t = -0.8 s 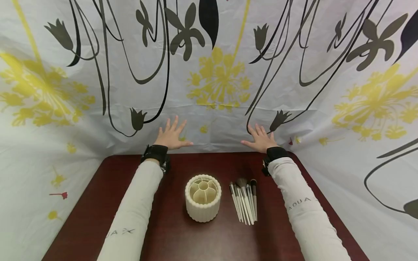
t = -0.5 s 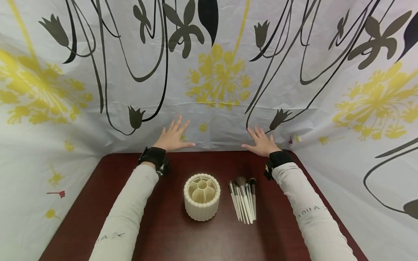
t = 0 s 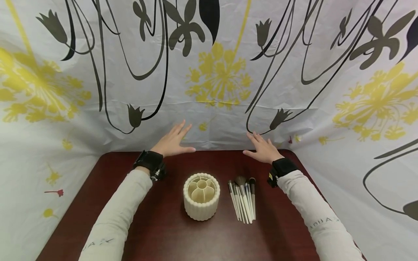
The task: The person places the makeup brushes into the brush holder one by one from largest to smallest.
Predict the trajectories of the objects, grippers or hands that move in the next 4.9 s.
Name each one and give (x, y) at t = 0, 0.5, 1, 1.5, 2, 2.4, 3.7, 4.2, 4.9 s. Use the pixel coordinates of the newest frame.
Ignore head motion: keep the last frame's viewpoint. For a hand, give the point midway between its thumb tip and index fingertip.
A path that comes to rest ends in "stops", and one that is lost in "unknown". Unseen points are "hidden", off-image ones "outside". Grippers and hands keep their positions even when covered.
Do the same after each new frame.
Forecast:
right hand: (248, 143) (246, 150) (246, 159) (246, 170) (246, 179) (246, 186) (244, 195) stops

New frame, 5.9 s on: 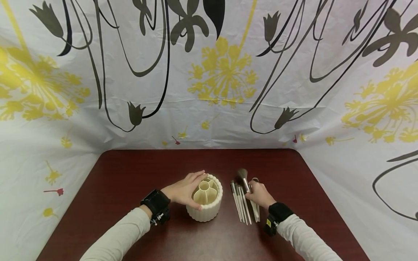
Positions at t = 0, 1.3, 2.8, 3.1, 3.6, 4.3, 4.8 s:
large fluffy powder brush: (248, 191) (239, 170) (223, 167) (222, 169) (220, 175) (218, 179) (213, 182)
right hand: (251, 190) (243, 169) (227, 169) (226, 171) (223, 177) (221, 182) (221, 183)

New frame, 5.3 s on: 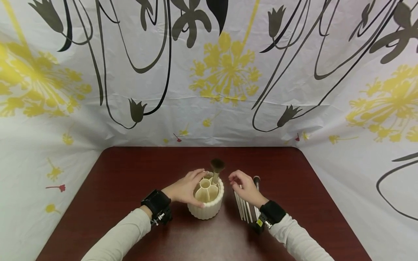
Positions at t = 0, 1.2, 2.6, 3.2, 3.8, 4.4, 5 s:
angled brush with black ferrule: (257, 185) (257, 185) (261, 195) (261, 190) (261, 187) (250, 182) (245, 175)
right hand: (233, 182) (261, 192) (263, 194) (262, 189) (261, 185) (254, 179) (250, 175)

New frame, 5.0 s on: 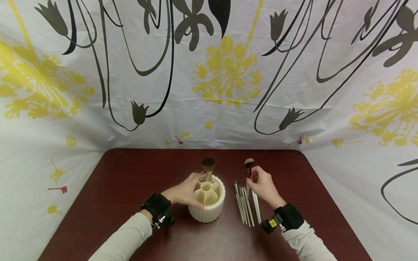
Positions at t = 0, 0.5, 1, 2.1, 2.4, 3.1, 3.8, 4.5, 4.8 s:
angled brush with black ferrule: (248, 179) (242, 177) (238, 175) (228, 173) (227, 173) (222, 179) (221, 182) stops
right hand: (251, 178) (246, 175) (242, 173) (233, 171) (231, 170) (225, 175) (224, 180) (224, 186) (223, 186)

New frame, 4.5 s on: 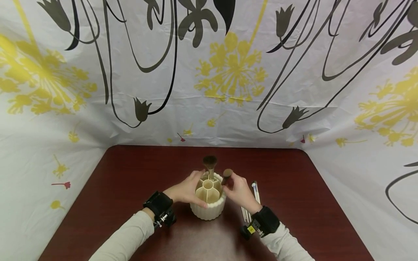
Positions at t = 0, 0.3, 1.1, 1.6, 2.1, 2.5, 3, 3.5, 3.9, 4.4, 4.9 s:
left hand: (209, 187) (209, 187) (209, 187) (209, 188) (206, 189) (204, 191) (201, 192) (201, 193) (203, 189) stops
right hand: (226, 184) (225, 185) (227, 184) (249, 182) (256, 188) (248, 195) (248, 198) stops

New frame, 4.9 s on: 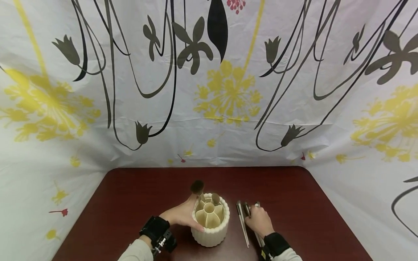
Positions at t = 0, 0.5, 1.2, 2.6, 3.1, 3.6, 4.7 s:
slim dark-tipped makeup brush: (252, 222) (252, 210) (245, 203) (231, 205) (228, 208) (224, 210) (219, 200)
right hand: (253, 218) (254, 206) (248, 194) (237, 201) (233, 206) (229, 209) (245, 203)

